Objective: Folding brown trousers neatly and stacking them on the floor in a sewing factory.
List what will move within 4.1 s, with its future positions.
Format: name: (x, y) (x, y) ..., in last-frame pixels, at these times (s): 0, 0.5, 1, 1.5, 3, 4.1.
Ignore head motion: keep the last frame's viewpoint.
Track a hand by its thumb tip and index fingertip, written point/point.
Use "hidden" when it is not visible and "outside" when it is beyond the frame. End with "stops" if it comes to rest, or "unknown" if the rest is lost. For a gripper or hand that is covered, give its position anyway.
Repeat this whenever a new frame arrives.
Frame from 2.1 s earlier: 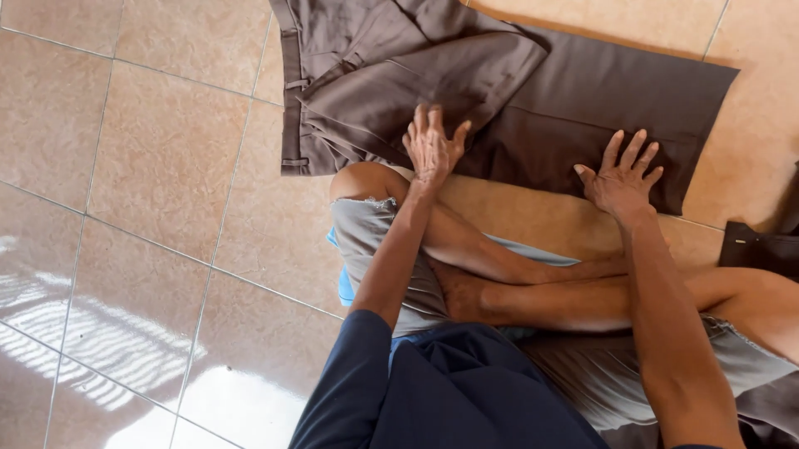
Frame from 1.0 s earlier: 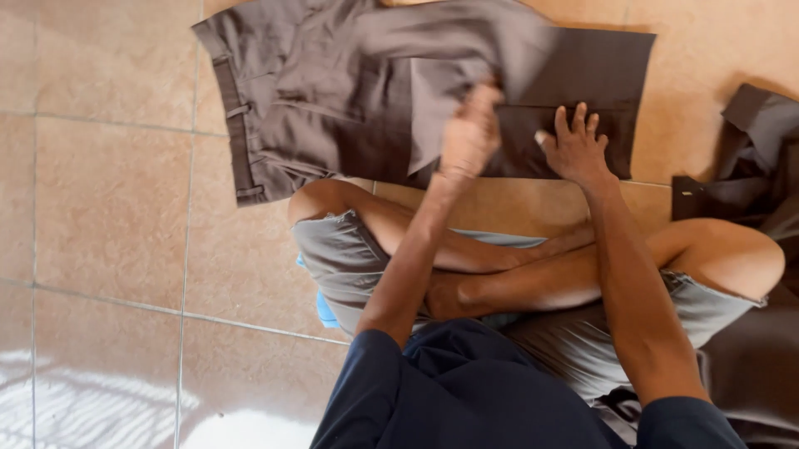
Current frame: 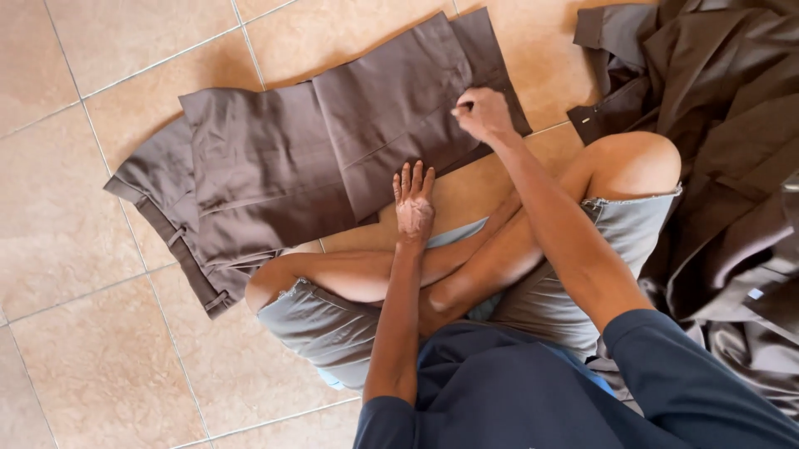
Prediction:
brown trousers: (325, 156) (327, 156) (330, 153) (327, 162) (339, 159) (300, 169)
left hand: (425, 191)/(433, 170) (426, 195)/(428, 170) (347, 174)/(331, 164) (322, 156)/(321, 160) (427, 210)/(405, 184) (510, 191)/(497, 174)
right hand: (462, 110)/(457, 106) (501, 106)/(518, 107) (534, 96)/(538, 93) (522, 100)/(538, 96) (574, 64)/(586, 59) (469, 123)/(489, 114)

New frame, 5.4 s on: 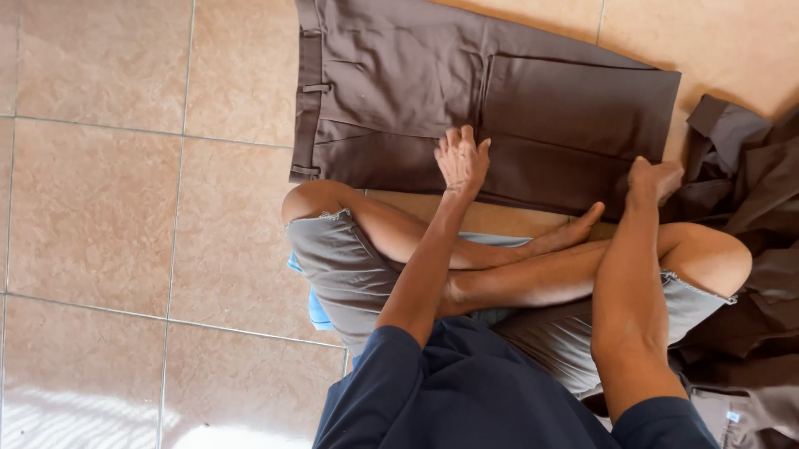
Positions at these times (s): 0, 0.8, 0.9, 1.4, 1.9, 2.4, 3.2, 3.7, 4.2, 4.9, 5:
brown trousers: (474, 110) (479, 105) (479, 105) (479, 105) (479, 105) (479, 105) (478, 107) (402, 101) (418, 94) (526, 104) (526, 104)
left hand: (486, 143)/(470, 135) (469, 129)/(438, 100) (457, 119)/(420, 91) (405, 113)/(368, 83) (388, 121)/(350, 88) (403, 118)/(378, 83) (474, 160)/(469, 139) (474, 175)/(487, 177) (464, 159)/(473, 154) (480, 145)/(457, 113) (474, 145)/(455, 111)
right hand: (644, 162)/(647, 166) (636, 164)/(664, 133) (636, 171)/(663, 139) (629, 171)/(649, 140) (619, 156)/(638, 131) (622, 155)/(642, 127) (674, 134)/(685, 128) (419, 30)/(413, 6) (488, 131)/(504, 133) (569, 118)/(616, 90) (562, 123)/(600, 97)

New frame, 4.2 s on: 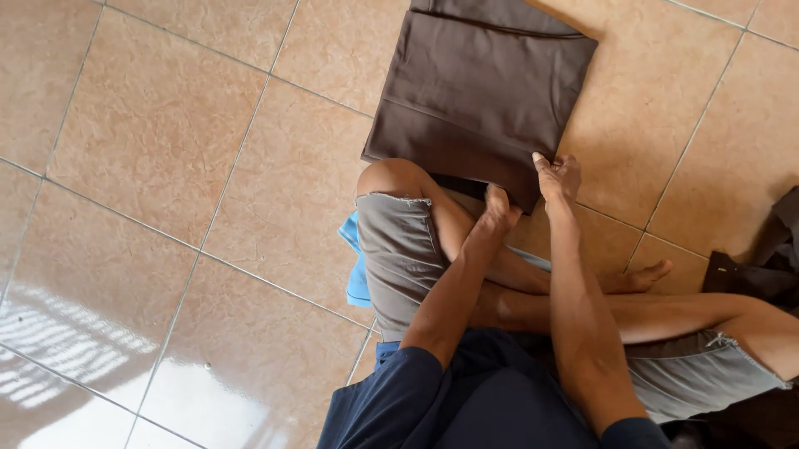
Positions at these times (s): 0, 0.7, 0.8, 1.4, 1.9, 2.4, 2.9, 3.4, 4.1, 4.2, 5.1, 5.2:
brown trousers: (481, 100) (589, 134) (589, 134) (588, 137) (659, 54) (577, 114) (589, 118) (593, 125) (596, 133) (596, 133) (589, 131) (587, 138)
left hand: (509, 174)/(518, 171) (532, 163)/(520, 126) (525, 162)/(518, 124) (510, 152)/(491, 143) (674, 113)/(708, 99) (583, 216)/(584, 198) (514, 174)/(502, 163) (499, 173)/(485, 162) (523, 84)/(519, 60) (531, 75)/(527, 46) (507, 126)/(497, 125) (508, 123)/(500, 121)
right hand: (538, 152)/(552, 158) (629, 157)/(681, 142) (617, 161)/(660, 144) (612, 160)/(646, 146) (664, 66)/(635, 62) (639, 184)/(628, 187) (648, 175)/(665, 177) (664, 192)/(673, 196) (514, 204)/(521, 177) (515, 203)/(523, 175) (641, 178)/(666, 187) (640, 177)/(655, 187)

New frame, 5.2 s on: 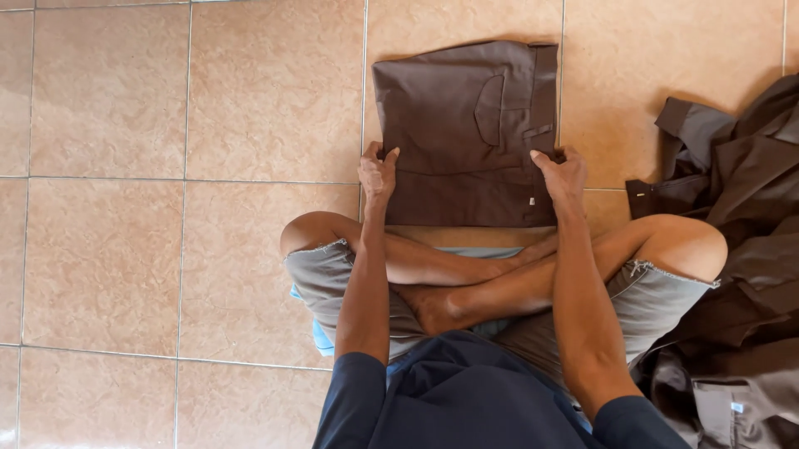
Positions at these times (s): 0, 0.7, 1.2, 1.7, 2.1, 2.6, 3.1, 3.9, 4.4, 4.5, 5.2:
brown trousers: (468, 137) (473, 132) (473, 134) (474, 132) (430, 119) (273, 170) (114, 376) (158, 387) (178, 368) (177, 368) (205, 324)
left hand: (397, 149)/(390, 149) (403, 144)/(388, 143) (404, 148)/(383, 141) (400, 146)/(384, 133) (342, 156)/(329, 146) (145, 278)/(129, 264) outside outside (189, 436)/outside (192, 434)/outside (236, 286)/(215, 281)
right hand: (533, 152)/(552, 153) (533, 151)/(557, 152) (534, 149)/(554, 147) (544, 140)/(551, 129) (517, 110)/(514, 90) (334, 108)/(313, 91) (128, 302)/(97, 297) (191, 335)/(149, 322) (217, 327)/(188, 314) (215, 325)/(187, 310) (333, 227)/(330, 193)

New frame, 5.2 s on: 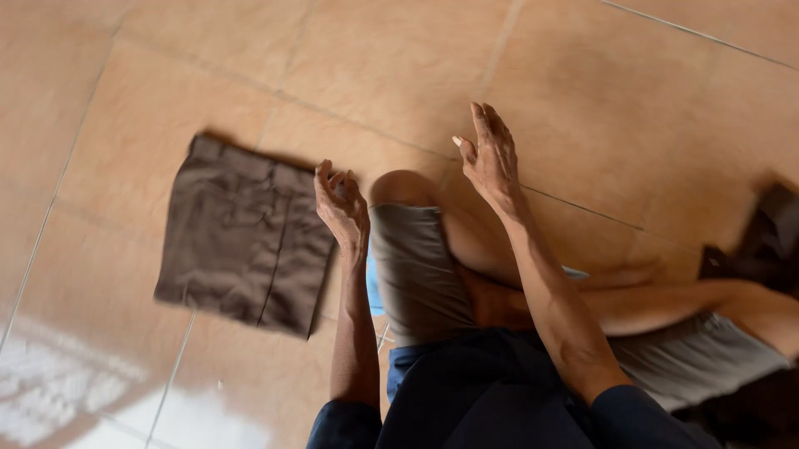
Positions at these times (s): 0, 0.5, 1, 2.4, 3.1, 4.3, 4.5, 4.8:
brown trousers: hidden hidden hidden outside outside (633, 161) (606, 143) (620, 160)
left hand: (347, 174)/(328, 163) (658, 182)/(674, 157) outside outside outside (587, 211)/(519, 182) (548, 206)/(527, 179) (537, 200)/(525, 172)
right hand: (459, 140)/(471, 102) (764, 230)/outside outside outside outside (641, 236)/(708, 206) (621, 222)/(643, 194) (614, 227)/(618, 214)

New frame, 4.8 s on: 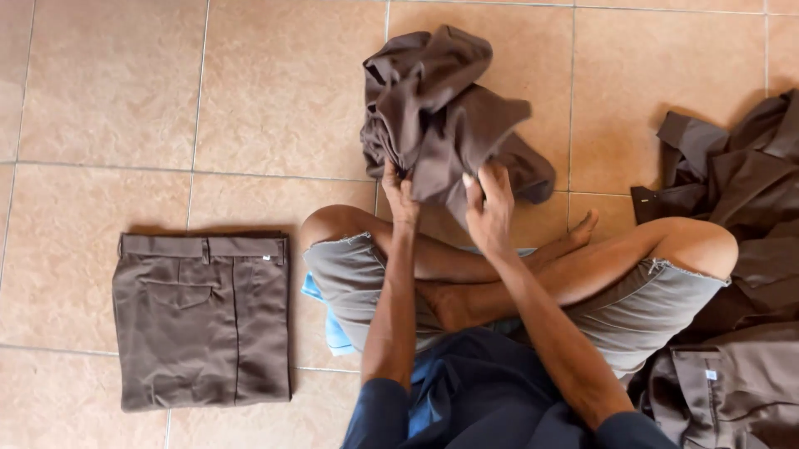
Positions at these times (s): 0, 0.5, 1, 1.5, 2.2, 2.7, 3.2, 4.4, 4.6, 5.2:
brown trousers: (447, 118) (472, 169) (479, 185) (488, 139) (488, 139) (498, 136) (470, 152) (478, 154) (481, 156) (492, 159)
left hand: (416, 174)/(399, 154) (480, 250)/(486, 248) (475, 254)/(453, 209) (394, 197)/(381, 156) (358, 153)/(350, 132) (401, 143)/(404, 146) (504, 243)/(504, 219) (418, 191)/(411, 193) (410, 207)/(401, 211) (519, 243)/(520, 206)
right hand: (467, 177)/(467, 165) (500, 226)/(490, 205) (496, 153)/(505, 140) (550, 147)/(593, 125) (513, 150)/(511, 144) (552, 147)/(583, 119) (532, 154)/(539, 193) (516, 182)/(532, 205) (531, 206)/(539, 196) (529, 236)/(527, 228)

